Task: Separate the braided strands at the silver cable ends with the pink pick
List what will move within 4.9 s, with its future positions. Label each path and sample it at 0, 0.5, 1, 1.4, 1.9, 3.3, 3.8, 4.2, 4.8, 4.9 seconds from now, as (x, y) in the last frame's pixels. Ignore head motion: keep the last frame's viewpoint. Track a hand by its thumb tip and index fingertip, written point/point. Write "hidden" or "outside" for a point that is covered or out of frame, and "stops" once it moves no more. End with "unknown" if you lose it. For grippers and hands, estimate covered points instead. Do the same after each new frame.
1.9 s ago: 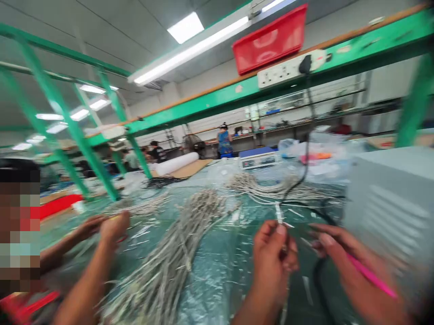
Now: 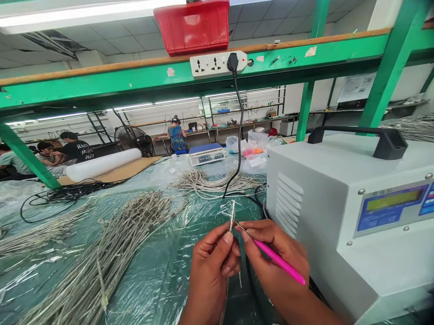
pink-handled pick: (273, 255) (271, 257) (269, 256) (270, 254) (281, 247) (273, 246) (282, 249) (272, 262) (270, 262) (268, 264)
left hand: (232, 232)/(236, 224) (232, 232)/(235, 224) (234, 232)/(235, 224) (235, 232)/(236, 224) (233, 232)/(238, 226) (237, 235)/(242, 228) (223, 232)/(229, 223) (230, 235)/(232, 229) (234, 236)/(232, 229) (236, 236)/(233, 230)
right hand: (247, 233)/(248, 242) (247, 240)/(247, 245) (247, 239)/(247, 245) (248, 233)/(248, 242) (254, 227)/(253, 233) (250, 227)/(250, 234) (254, 227)/(254, 231) (244, 242)/(246, 247) stops

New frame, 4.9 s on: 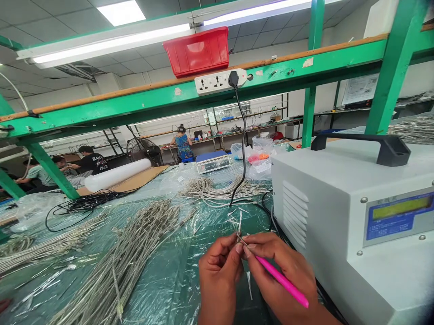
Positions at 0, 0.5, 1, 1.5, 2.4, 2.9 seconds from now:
pink-handled pick: (275, 274) (277, 276) (277, 276) (278, 276) (276, 243) (270, 259)
silver braided cable: (237, 255) (233, 255) (233, 254) (234, 255) (240, 266) (235, 255)
left hand: (244, 245)/(240, 239) (234, 242)/(230, 233) (233, 242)/(235, 242) (234, 242)/(238, 244) (239, 241)/(237, 245) (241, 244)/(235, 240)
right hand: (252, 252)/(252, 257) (253, 253)/(251, 258) (252, 253)/(251, 258) (252, 251)/(252, 256) (259, 241)/(250, 218) (244, 241)/(243, 256)

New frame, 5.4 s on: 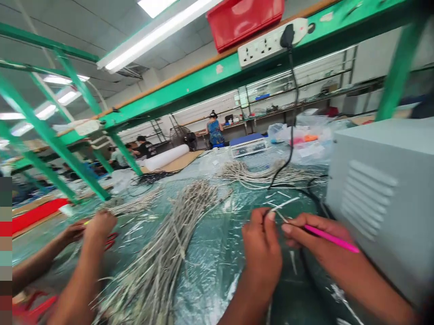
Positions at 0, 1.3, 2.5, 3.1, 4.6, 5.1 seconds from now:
pink-handled pick: (322, 235) (319, 232) (340, 231) (343, 229) hidden hidden
silver braided cable: (270, 230) (272, 241) (288, 228) (290, 224) (293, 227) (290, 229)
left hand: (270, 214)/(277, 217) (276, 210)/(279, 217) (297, 223)/(288, 225) (293, 220)/(294, 226) (303, 224)/(302, 237) (303, 224)/(298, 231)
right hand: (282, 225)/(292, 235) (291, 223)/(294, 236) (302, 210)/(300, 225) (304, 209)/(306, 226) unknown

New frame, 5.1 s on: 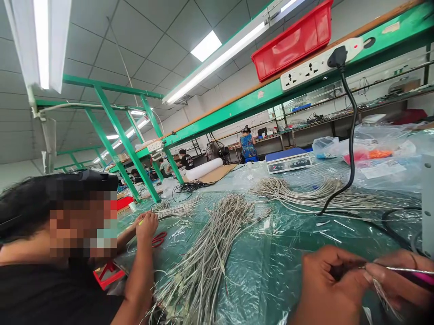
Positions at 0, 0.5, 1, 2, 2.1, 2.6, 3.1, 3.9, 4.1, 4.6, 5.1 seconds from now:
silver braided cable: (363, 269) (334, 268) (345, 262) (351, 265) (351, 265) (375, 272) (375, 272) (364, 265) (366, 265) (362, 269) (369, 271)
left hand: (384, 267)/(376, 275) (344, 244)/(351, 243) (356, 253)/(362, 249) (357, 254)/(368, 255) (358, 255)/(367, 254) (382, 271)/(393, 273) (388, 279)/(395, 272) (364, 258)/(395, 283) (370, 260)/(398, 293) (366, 261)/(379, 266) (379, 268)/(389, 274)

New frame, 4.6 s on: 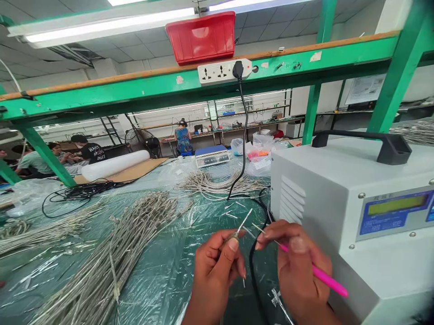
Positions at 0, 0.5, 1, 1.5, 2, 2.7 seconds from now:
pink-handled pick: (309, 266) (298, 277) (298, 277) (298, 275) stops
right hand: (291, 238)/(267, 240) (273, 250)/(258, 252) (273, 250)/(257, 251) (274, 248)/(257, 252) stops

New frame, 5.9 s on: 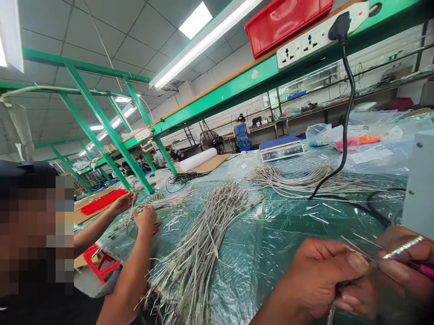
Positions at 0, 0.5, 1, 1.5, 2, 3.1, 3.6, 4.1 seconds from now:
pink-handled pick: hidden outside outside outside outside outside (409, 260) (408, 258)
silver braided cable: (353, 280) (344, 247) (328, 271) (333, 267) (343, 274) (361, 280) outside hidden
small silver foil sleeve: hidden (374, 231) (419, 216) hidden hidden hidden hidden hidden
left hand: (373, 265)/(362, 277) (360, 249)/(358, 247) (341, 228)/(342, 237) (336, 224)/(343, 234) (364, 240)/(367, 252) (354, 241)/(398, 265) (373, 283)/(378, 264) unknown

